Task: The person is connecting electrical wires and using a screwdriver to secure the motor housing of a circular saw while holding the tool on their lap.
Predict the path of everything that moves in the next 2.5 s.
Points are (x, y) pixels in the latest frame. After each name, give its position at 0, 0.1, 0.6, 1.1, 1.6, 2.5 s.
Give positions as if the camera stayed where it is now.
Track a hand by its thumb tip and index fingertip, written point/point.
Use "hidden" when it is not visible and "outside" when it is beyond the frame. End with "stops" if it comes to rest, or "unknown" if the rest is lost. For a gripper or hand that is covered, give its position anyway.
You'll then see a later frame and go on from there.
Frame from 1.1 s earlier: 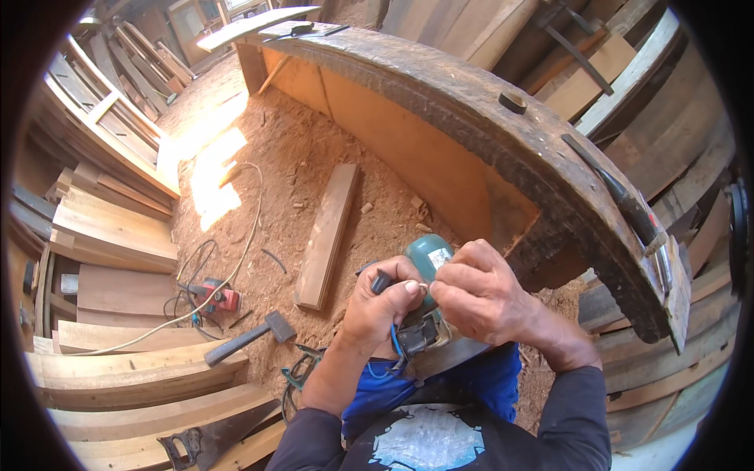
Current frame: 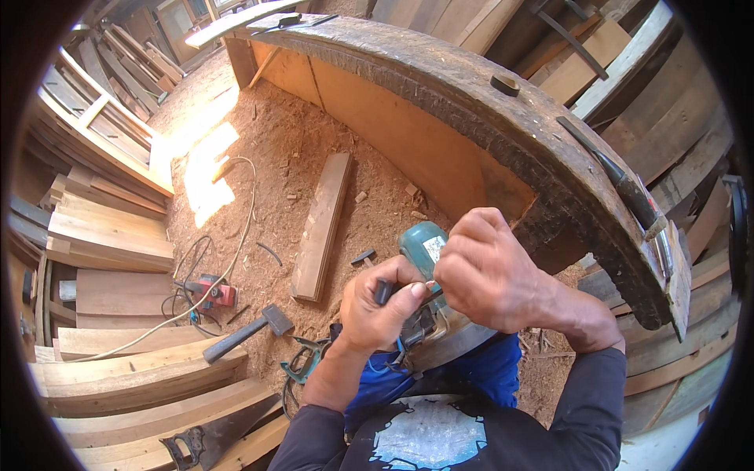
left hand: (420, 288)/(418, 295) (417, 288)/(416, 296) (421, 285)/(421, 287) (422, 282)/(417, 285) (406, 281)/(407, 289) (416, 277)/(410, 277)
right hand: (448, 295)/(454, 283) (445, 292)/(450, 278) (450, 273)/(450, 267) (444, 272)/(444, 276) (432, 273)/(432, 265) (438, 262)/(432, 264)

